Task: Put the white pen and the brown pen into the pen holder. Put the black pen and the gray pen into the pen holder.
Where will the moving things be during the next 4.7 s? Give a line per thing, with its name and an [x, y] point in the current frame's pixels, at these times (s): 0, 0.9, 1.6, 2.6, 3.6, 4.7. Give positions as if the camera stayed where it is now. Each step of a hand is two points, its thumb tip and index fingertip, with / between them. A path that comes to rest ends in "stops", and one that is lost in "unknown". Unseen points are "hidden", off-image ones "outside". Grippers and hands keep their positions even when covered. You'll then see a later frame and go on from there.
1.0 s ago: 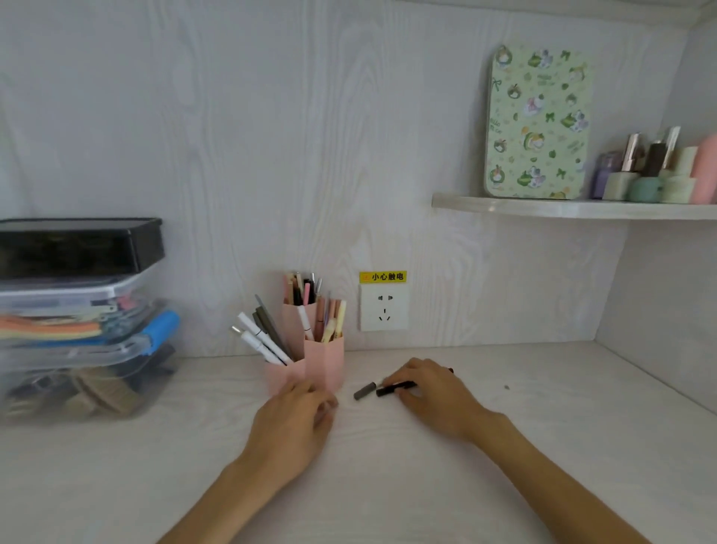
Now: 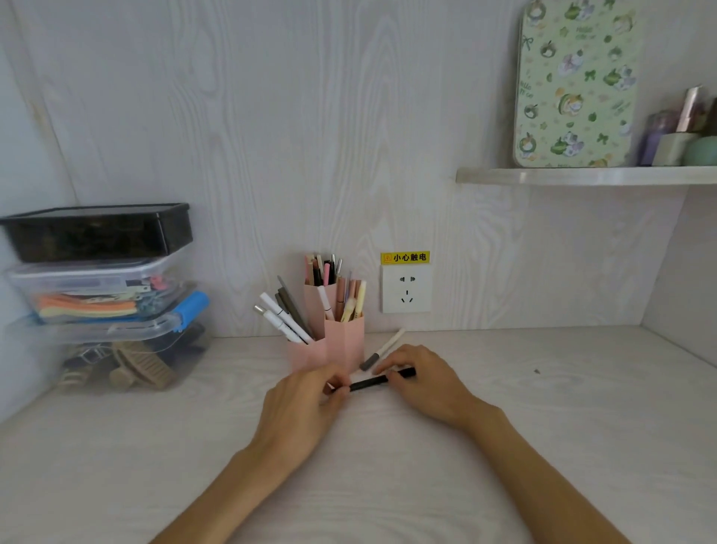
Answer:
black pen: [376, 381] [313, 274] hidden hidden hidden hidden
cream pen with gray cap: [382, 350] [387, 351] [352, 294] hidden hidden hidden
pink pen holder: [328, 339] [328, 339] [328, 339] [328, 338] [647, 345] [650, 324]
left hand: [348, 384]/[351, 380] [326, 263]/[320, 267] [301, 332]/[295, 333] [320, 364]/[305, 332] [641, 363]/[595, 337] [620, 336]/[628, 321]
right hand: [387, 369]/[368, 369] [388, 361]/[375, 340] [382, 309]/[380, 299] [330, 344]/[362, 310] [660, 344]/[707, 328] [686, 321]/[670, 298]

